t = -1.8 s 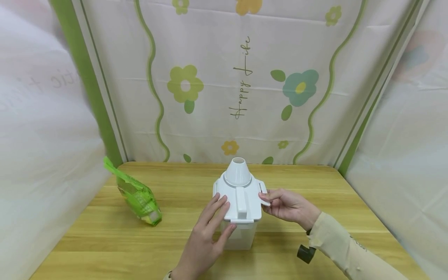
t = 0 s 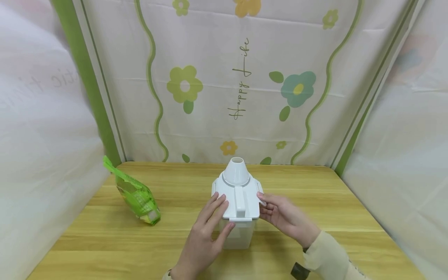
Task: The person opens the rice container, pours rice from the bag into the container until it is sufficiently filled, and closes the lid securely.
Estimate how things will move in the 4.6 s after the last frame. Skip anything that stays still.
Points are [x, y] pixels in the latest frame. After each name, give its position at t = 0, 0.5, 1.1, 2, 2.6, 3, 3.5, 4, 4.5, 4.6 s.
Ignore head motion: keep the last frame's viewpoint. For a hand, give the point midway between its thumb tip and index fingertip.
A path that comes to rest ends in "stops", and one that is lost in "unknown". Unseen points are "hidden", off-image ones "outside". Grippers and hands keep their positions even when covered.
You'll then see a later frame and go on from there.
left hand: [231, 215] [231, 215] [231, 215] [231, 214] [231, 214] [229, 212] [207, 175] [215, 165] [219, 165] [219, 165]
right hand: [256, 199] [251, 206] [251, 205] [250, 210] [250, 212] [250, 212] [250, 213] [246, 217] stops

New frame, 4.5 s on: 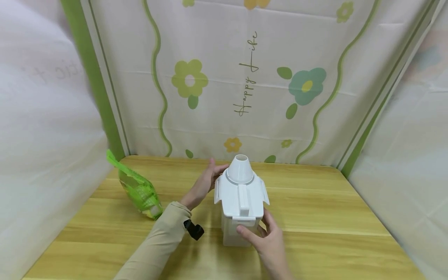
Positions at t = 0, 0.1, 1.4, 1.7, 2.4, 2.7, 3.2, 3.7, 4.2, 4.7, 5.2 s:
left hand: [223, 163] [223, 163] [219, 166] [214, 168] [204, 175] [199, 179] [196, 193] [197, 199] [196, 200] [196, 197] [199, 192]
right hand: [248, 217] [249, 217] [258, 216] [261, 217] [267, 215] [268, 214] [271, 210] [270, 209] [271, 209] [273, 210] [267, 204]

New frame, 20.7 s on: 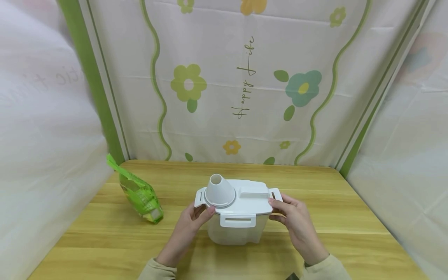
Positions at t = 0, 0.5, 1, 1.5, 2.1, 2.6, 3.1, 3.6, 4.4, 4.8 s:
left hand: [211, 203] [211, 203] [212, 206] [212, 209] [214, 210] [215, 212] stops
right hand: [269, 198] [269, 198] [271, 201] [284, 189] [279, 182] [269, 185] [266, 186] [262, 188] [256, 189] [252, 190]

